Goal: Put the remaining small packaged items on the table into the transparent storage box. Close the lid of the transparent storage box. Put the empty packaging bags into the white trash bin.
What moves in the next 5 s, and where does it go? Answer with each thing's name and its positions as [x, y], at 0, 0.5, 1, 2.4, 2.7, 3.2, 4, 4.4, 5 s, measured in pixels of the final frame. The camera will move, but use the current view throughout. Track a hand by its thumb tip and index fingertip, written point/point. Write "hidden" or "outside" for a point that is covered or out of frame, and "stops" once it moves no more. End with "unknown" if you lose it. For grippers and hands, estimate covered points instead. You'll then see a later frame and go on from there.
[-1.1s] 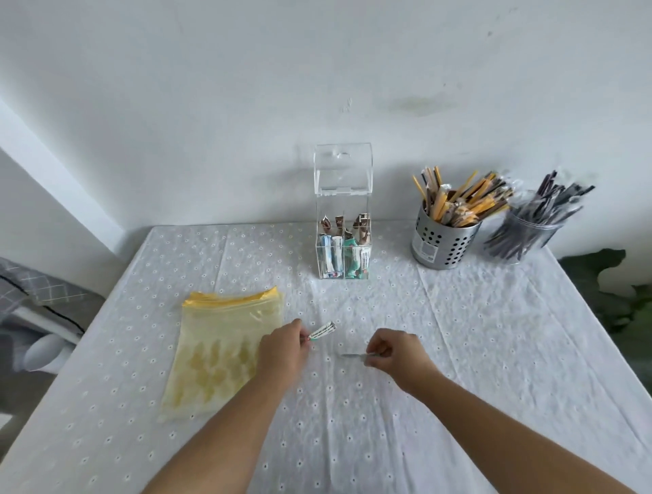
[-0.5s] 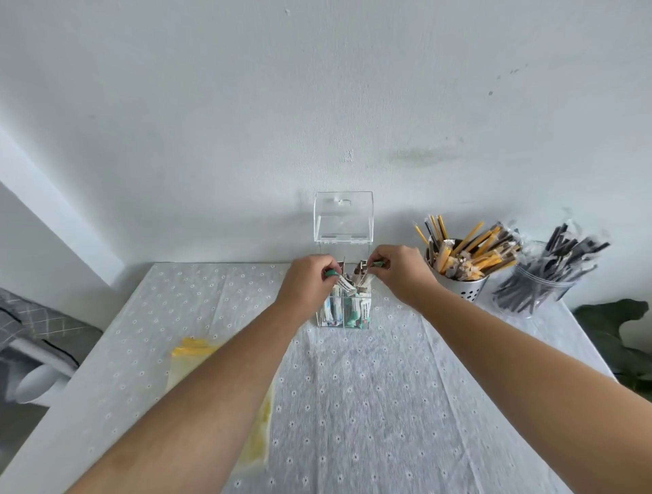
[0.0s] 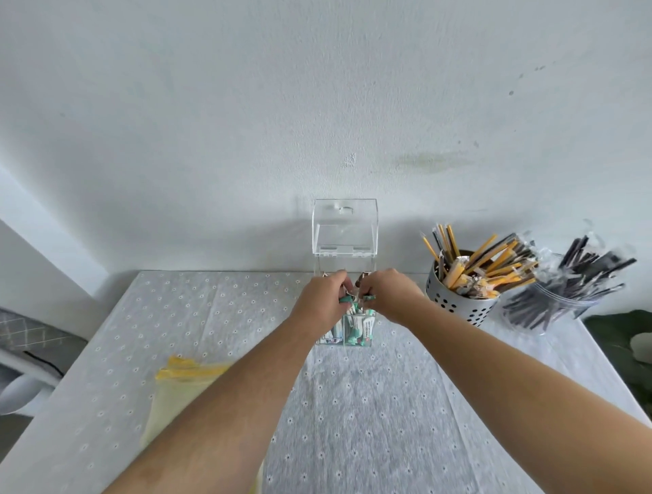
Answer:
transparent storage box with hinged lid: [344, 309] [344, 309] [344, 309] [344, 301] [345, 300] [346, 285] [347, 268] stops
yellow zip bag: [199, 423] [199, 423] [199, 423] [199, 423] [199, 423] [199, 423] [199, 423] [199, 423] [201, 440]
left hand: [349, 305]/[350, 292] [354, 304]/[351, 297] [341, 294]/[338, 288] [320, 321]/[310, 300] [323, 308]/[322, 275] [323, 285]/[329, 260] [321, 287]/[319, 248] [205, 404]/[197, 361] [175, 459]/[171, 411]
right hand: [365, 302]/[359, 297] [364, 300]/[369, 297] [369, 280]/[371, 282] [373, 322]/[370, 308] [367, 302]/[367, 279] [374, 287]/[363, 269] [361, 280]/[363, 250] [286, 401]/[291, 373] [240, 435]/[249, 424]

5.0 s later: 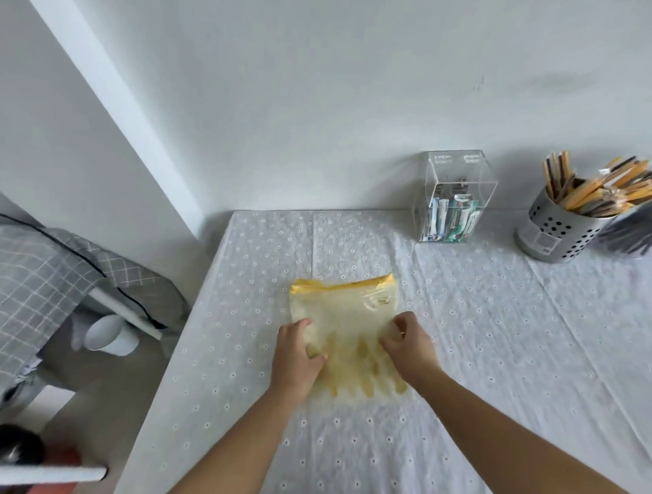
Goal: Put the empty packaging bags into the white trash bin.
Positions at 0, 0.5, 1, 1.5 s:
yellow zip bag: [348, 338] [505, 374] outside outside
left hand: [324, 354]/[311, 318] [466, 368]/[455, 317] outside outside
right hand: [384, 334]/[389, 326] [538, 384]/[543, 353] outside outside

